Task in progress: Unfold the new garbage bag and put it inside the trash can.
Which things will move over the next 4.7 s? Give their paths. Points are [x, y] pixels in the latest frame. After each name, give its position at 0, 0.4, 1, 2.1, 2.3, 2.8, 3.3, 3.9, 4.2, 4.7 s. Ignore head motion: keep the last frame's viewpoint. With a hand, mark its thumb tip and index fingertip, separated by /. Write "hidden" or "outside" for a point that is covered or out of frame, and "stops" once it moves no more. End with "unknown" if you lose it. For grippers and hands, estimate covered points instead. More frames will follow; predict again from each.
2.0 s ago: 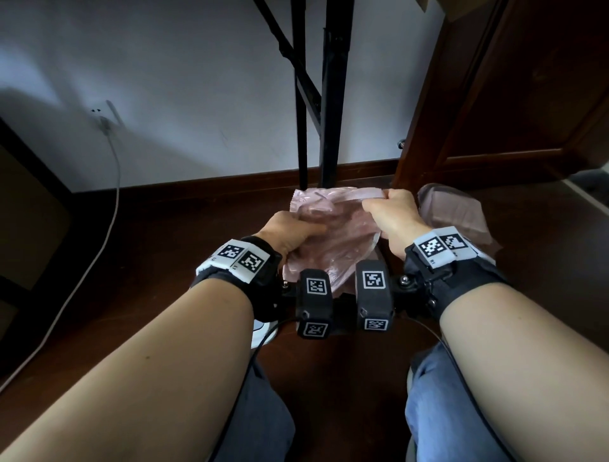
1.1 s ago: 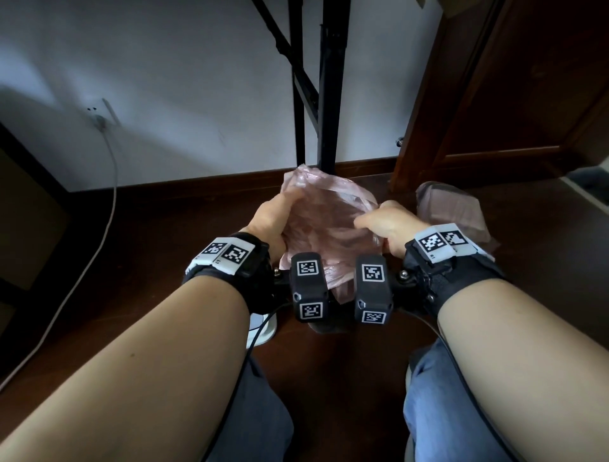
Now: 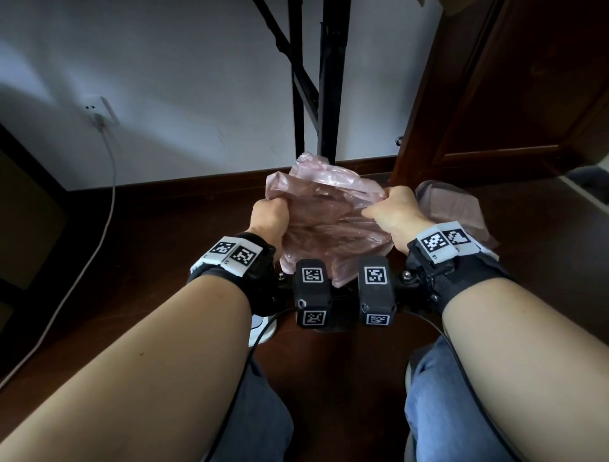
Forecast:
empty pink garbage bag: [326, 217] [338, 219] [324, 219] [349, 218] [341, 214] [334, 221] [335, 223] [335, 249] [338, 250] [338, 263]
left hand: [292, 195]/[297, 201] [324, 209]/[310, 217] [274, 200]/[279, 208] [337, 221]/[334, 223] [320, 212]/[316, 217] [332, 203]/[326, 208] [290, 218]/[300, 224] [288, 251]/[274, 252] [292, 237]/[285, 233] [286, 249]/[287, 254]
right hand: [365, 210]/[367, 200] [372, 177]/[369, 188] [338, 190]/[352, 212] [370, 155]/[363, 183] [351, 172]/[346, 184] [354, 218]/[354, 210] [378, 179]/[374, 193] [388, 210]/[390, 212] [392, 203]/[389, 207] [398, 232]/[401, 239]

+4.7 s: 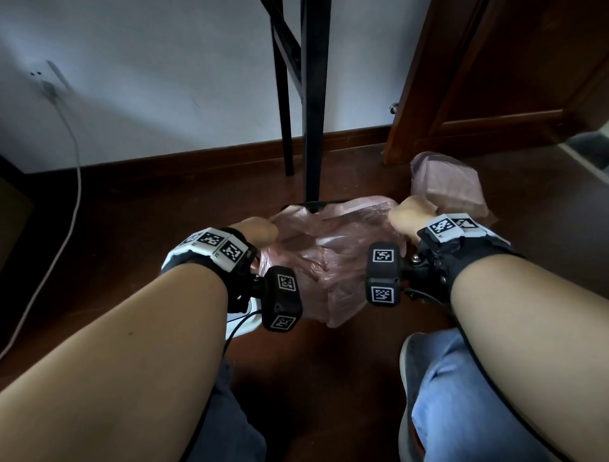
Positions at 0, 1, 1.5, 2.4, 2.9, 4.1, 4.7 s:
empty pink garbage bag: [328, 250] [330, 241] [323, 245] [331, 238] [326, 256] [336, 260] [334, 259]
left hand: [270, 237]/[272, 242] [294, 218]/[283, 210] [268, 204]/[265, 217] [303, 207]/[305, 194] [289, 224]/[290, 225] [344, 269]/[356, 258] [330, 260]/[351, 242]
right hand: [395, 213]/[398, 220] [383, 203]/[387, 200] [375, 188]/[375, 197] [356, 187]/[342, 186] [353, 219]/[356, 202] [378, 248]/[387, 264] [388, 268]/[393, 267]

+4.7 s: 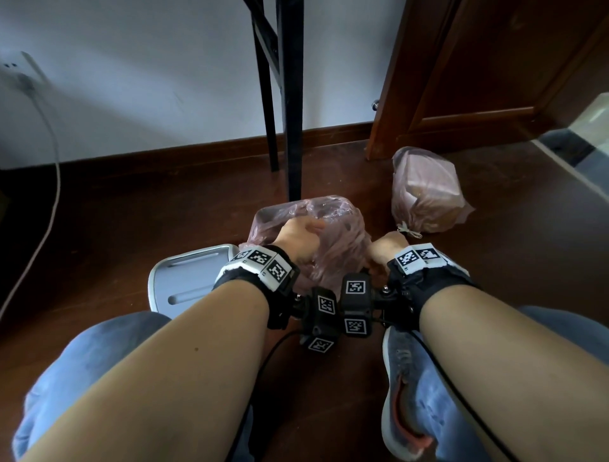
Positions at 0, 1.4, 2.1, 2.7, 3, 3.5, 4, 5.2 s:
empty pink garbage bag: [314, 244] [320, 246] [325, 247] [317, 253] [308, 256] [297, 260] [305, 261] [305, 242]
left hand: [310, 245]/[330, 228] [334, 245]/[329, 245] [332, 251]/[331, 252] [317, 238]/[319, 243] [255, 243]/[248, 249] [281, 304]/[289, 310] [252, 322]/[248, 316] [273, 254]/[272, 254]
right hand: [366, 252]/[370, 250] [382, 253]/[384, 250] [381, 270]/[383, 270] [389, 260]/[401, 250] [362, 251]/[346, 245] [332, 261]/[324, 265] [316, 288]/[328, 293] [290, 249]/[298, 273]

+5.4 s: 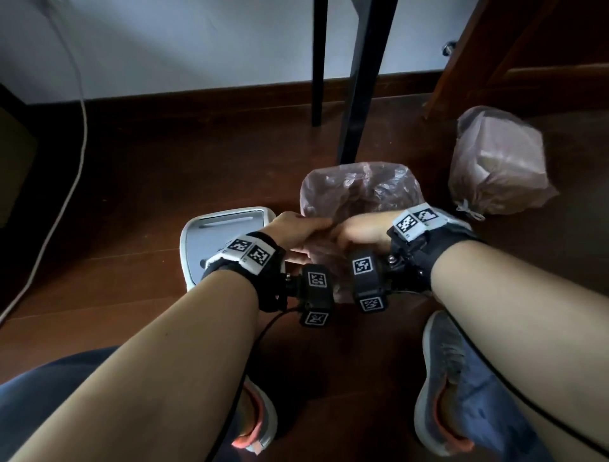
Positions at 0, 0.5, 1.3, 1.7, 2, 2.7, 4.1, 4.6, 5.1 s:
empty pink garbage bag: [362, 219] [363, 220] [365, 219] [363, 222] [360, 225] [364, 221] [365, 221] [377, 229] [367, 227]
left hand: [331, 222]/[325, 230] [321, 218]/[316, 220] [311, 194]/[320, 223] [320, 248]/[325, 243] [321, 212]/[296, 193] [361, 207]/[371, 216] unknown
right hand: [337, 253]/[333, 256] [353, 246]/[363, 247] [347, 241]/[346, 240] unknown

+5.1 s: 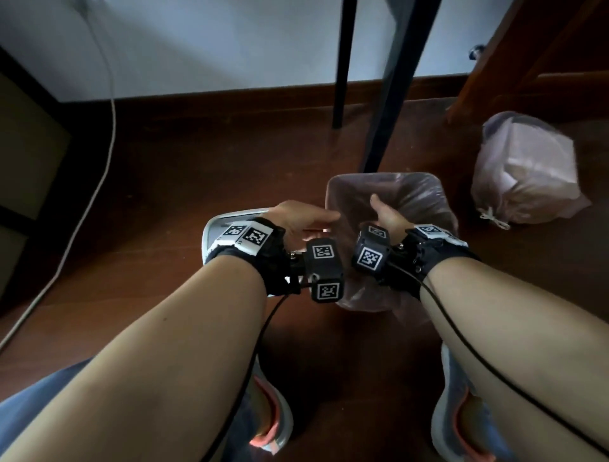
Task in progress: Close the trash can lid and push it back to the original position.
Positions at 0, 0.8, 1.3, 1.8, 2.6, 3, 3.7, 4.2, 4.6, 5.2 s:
empty pink garbage bag: [390, 233] [393, 230] [393, 230] [393, 230] [393, 230] [393, 230] [393, 230] [393, 230] [370, 311] [327, 300]
gray and white swing lid: [238, 240] [238, 240] [239, 249] [249, 248] [222, 236] [224, 213] [400, 229] [393, 231] [389, 234] [328, 223]
dark trash can body: [390, 238] [390, 238] [390, 238] [390, 238] [390, 238] [390, 238] [390, 238] [390, 238] [366, 311] [318, 298]
left hand: [337, 222]/[339, 225] [239, 214]/[234, 216] [205, 254]/[203, 259] [215, 275]/[211, 274] [178, 274]/[176, 273] [175, 261]/[171, 251] [342, 271]/[336, 267] [354, 274]/[338, 268] [350, 282]/[340, 266] [293, 269]/[290, 255]
right hand: [370, 194]/[354, 215] [316, 179]/[309, 180] [264, 238]/[276, 241] [278, 249]/[287, 249] [238, 241]/[269, 224] [272, 171]/[287, 187] [516, 211]/[485, 238] [490, 212]/[463, 241] [474, 242]/[453, 263] [389, 233]/[376, 244]

